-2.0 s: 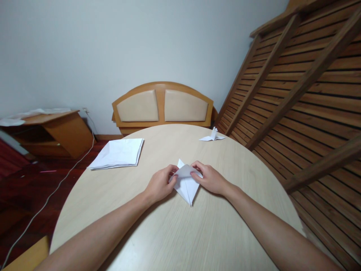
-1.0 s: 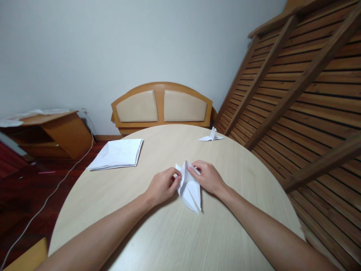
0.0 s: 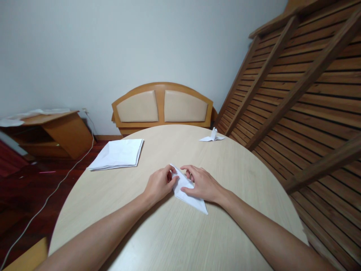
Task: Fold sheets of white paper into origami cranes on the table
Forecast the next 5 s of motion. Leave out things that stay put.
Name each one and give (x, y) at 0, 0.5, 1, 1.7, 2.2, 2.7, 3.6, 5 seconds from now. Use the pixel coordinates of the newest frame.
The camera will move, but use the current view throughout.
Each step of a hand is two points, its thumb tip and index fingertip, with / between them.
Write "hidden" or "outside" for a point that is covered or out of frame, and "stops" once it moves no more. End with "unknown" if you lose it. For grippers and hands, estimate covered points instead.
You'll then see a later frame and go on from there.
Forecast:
partly folded white origami paper: (186, 189) (185, 185) (182, 176) stops
left hand: (176, 176)/(175, 173) (179, 185)/(185, 176) (180, 184)/(184, 171) (177, 181)/(181, 174) (175, 178)/(178, 177) (174, 182)/(183, 178) (183, 188)/(186, 175) (181, 186)/(183, 176)
right hand: (183, 189)/(180, 170) (184, 192)/(181, 176) (183, 184)/(178, 172) (189, 177)/(182, 177) (188, 176)/(186, 177) (188, 178)/(183, 176) (187, 183)/(182, 178) (186, 185)/(180, 172)

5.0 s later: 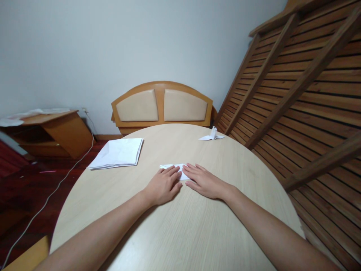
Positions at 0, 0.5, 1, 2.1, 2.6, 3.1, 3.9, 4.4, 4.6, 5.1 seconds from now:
partly folded white origami paper: (182, 172) (182, 173) (183, 172) (183, 171) (183, 175) (182, 177) (188, 173) (189, 176) (188, 175) (181, 173)
left hand: (181, 184)/(183, 175) (180, 183)/(183, 170) (180, 183)/(183, 170) (178, 178)/(183, 171) (179, 175)/(181, 176) (176, 171)/(175, 171) (183, 188)/(189, 178) (183, 189)/(190, 179) (183, 187)/(190, 176) (173, 180)/(170, 166)
right hand: (186, 184)/(180, 171) (187, 193)/(181, 172) (191, 189)/(185, 179) (192, 173)/(187, 171) (189, 179)/(184, 176) (188, 175)/(185, 172) (192, 168)/(195, 175) (193, 168)/(194, 168) (185, 182)/(183, 165) (184, 184)/(182, 167)

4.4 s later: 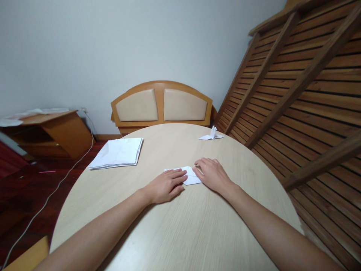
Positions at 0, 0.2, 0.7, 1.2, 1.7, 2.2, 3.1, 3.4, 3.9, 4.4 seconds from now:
partly folded white origami paper: (189, 175) (187, 175) (181, 172) (182, 172) (182, 171) (182, 170) (184, 174) (182, 173) (179, 171) (180, 171)
left hand: (183, 188)/(190, 178) (183, 187)/(190, 175) (173, 179)/(170, 165) (179, 181)/(183, 177) (174, 176)/(180, 173) (175, 182)/(183, 177) (179, 184)/(184, 179) (179, 185)/(183, 179) (178, 182)/(181, 176) (179, 182)/(182, 168)
right hand: (192, 168)/(193, 167) (185, 181)/(182, 165) (184, 183)/(181, 167) (185, 182)/(181, 174) (188, 174)/(184, 174) (188, 177)/(183, 176) (187, 179)/(182, 171) (186, 181)/(179, 175) (184, 195)/(179, 171) (183, 195)/(179, 171)

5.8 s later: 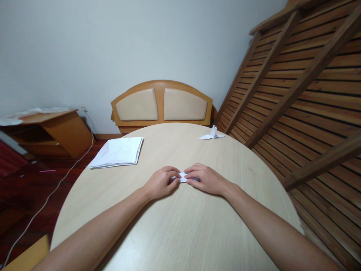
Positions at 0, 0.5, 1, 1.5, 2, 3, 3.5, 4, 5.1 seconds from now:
right hand: (188, 181)/(184, 180) (188, 181)/(184, 181) (188, 180)/(184, 179) (186, 182)/(184, 180) (186, 182)/(183, 182) (185, 181)/(183, 180) (185, 179)/(182, 174) (186, 179)/(183, 179) (187, 170)/(185, 177)

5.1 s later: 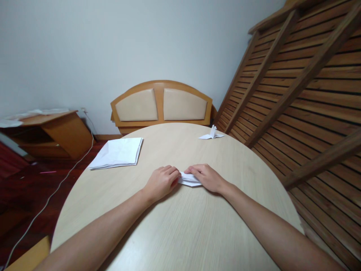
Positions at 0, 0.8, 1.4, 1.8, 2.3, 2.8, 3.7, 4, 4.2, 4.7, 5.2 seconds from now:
partly folded white origami paper: (187, 179) (185, 177) (186, 178) (186, 173) (181, 168) (180, 170) (184, 185) (184, 191) (186, 193) (175, 169) (166, 161)
left hand: (177, 178)/(178, 179) (179, 180)/(179, 184) (180, 181)/(180, 186) (179, 173)/(182, 171) (182, 169)/(177, 168) (181, 169)/(170, 162) (189, 180)/(185, 176) (189, 187)/(186, 183) (191, 190)/(187, 186) (176, 163)/(173, 163) (167, 157)/(165, 157)
right hand: (187, 170)/(184, 177) (186, 175)/(184, 175) (188, 174)/(184, 175) (187, 169)/(185, 167) (183, 171)/(181, 160) (182, 171)/(182, 171) (188, 164)/(191, 169) (190, 161)/(192, 167) (189, 163)/(192, 166) (184, 172)/(187, 165) (183, 178)/(184, 172)

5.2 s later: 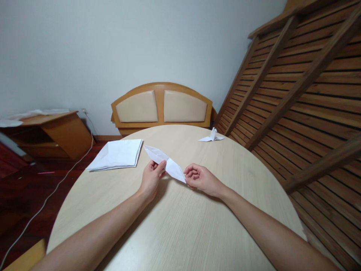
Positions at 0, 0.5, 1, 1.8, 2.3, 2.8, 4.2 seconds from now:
partly folded white origami paper: (166, 164) (164, 161) (165, 162) (166, 167) (175, 175) (178, 179) (183, 183)
left hand: (167, 160)/(165, 160) (164, 159)/(161, 160) (166, 160)/(163, 160) (167, 166)/(164, 166) (177, 170)/(171, 168) (180, 172)/(172, 170) (182, 175)/(175, 171)
right hand: (183, 182)/(184, 175) (185, 175)/(185, 170) (187, 175)/(185, 171) (181, 190)/(181, 190) (190, 184)/(182, 180) (187, 183)/(181, 179) (184, 174)/(186, 163)

